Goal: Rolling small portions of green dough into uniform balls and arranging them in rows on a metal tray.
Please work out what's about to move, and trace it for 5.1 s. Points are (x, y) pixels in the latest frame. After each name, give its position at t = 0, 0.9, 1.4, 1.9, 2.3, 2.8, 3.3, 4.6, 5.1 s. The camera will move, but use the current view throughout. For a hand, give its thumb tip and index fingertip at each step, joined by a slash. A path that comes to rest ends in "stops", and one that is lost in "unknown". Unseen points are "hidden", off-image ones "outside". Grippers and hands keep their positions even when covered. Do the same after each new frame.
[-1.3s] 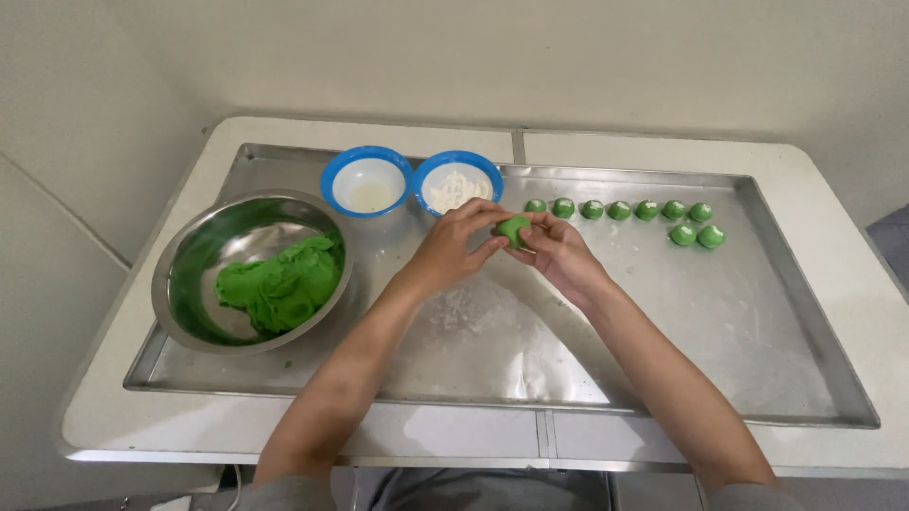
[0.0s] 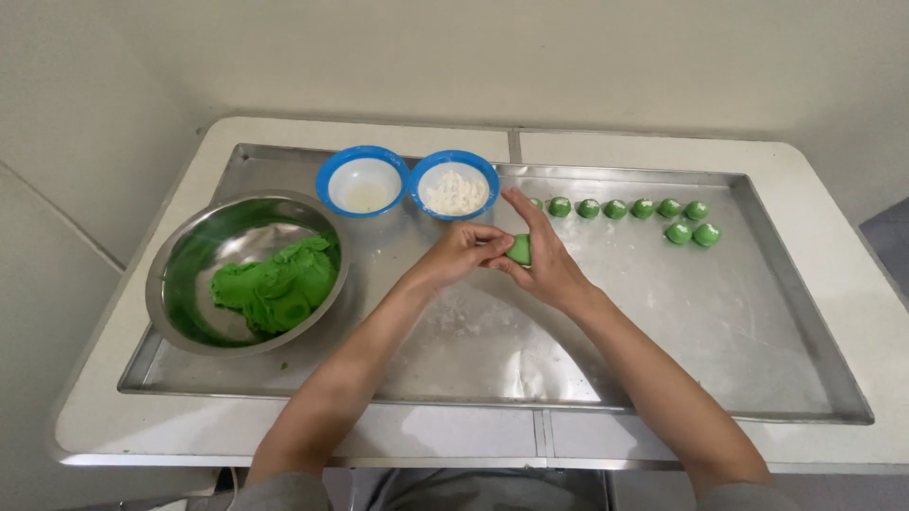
small green dough ball: (520, 250) (547, 241) (545, 243) (545, 255) (520, 236) (513, 240) (493, 220) (492, 222) (511, 223)
left hand: (512, 242)/(519, 244) (472, 198)/(485, 207) (473, 205)/(488, 214) (475, 207)/(491, 214) (516, 250)/(525, 211) (515, 253)/(521, 224) (503, 231)/(500, 220) (503, 230)/(505, 239) (497, 217)/(515, 227)
right hand: (485, 261)/(510, 194) (510, 239)/(531, 247) (517, 232)/(512, 218) (510, 241)/(538, 263) (530, 224)/(515, 203) (563, 212)/(522, 197) (543, 206)/(512, 201) (501, 246)/(498, 209) (509, 235)/(513, 211)

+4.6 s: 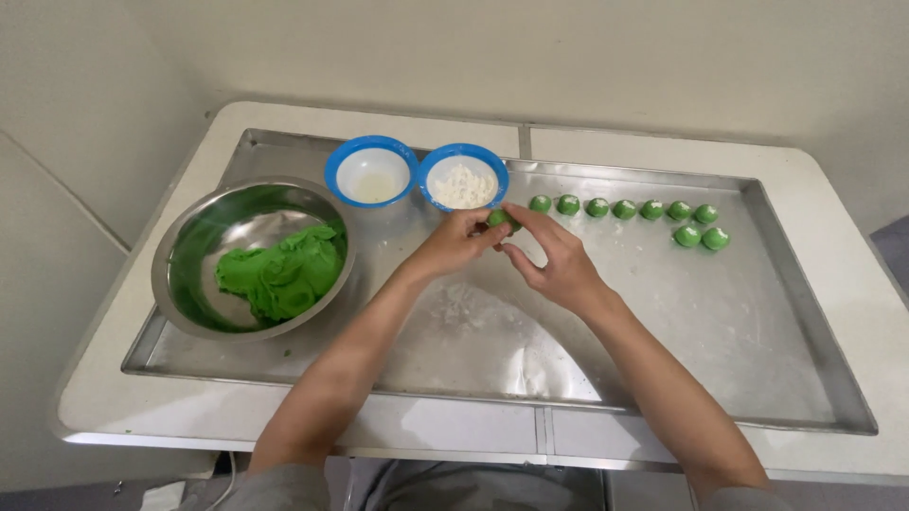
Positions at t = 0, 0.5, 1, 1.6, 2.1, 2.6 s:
small green dough ball: (497, 219) (516, 221) (545, 204) (528, 222) (509, 235) (509, 240)
left hand: (508, 227)/(510, 236) (503, 214)/(520, 224) (487, 200)/(503, 202) (468, 199)/(467, 214) (505, 244)/(506, 226) (508, 239)/(502, 238)
right hand: (506, 244)/(505, 206) (514, 232)/(519, 208) (555, 202)/(552, 187) (532, 219)/(528, 210) (528, 226)/(505, 221) (522, 229)/(499, 227)

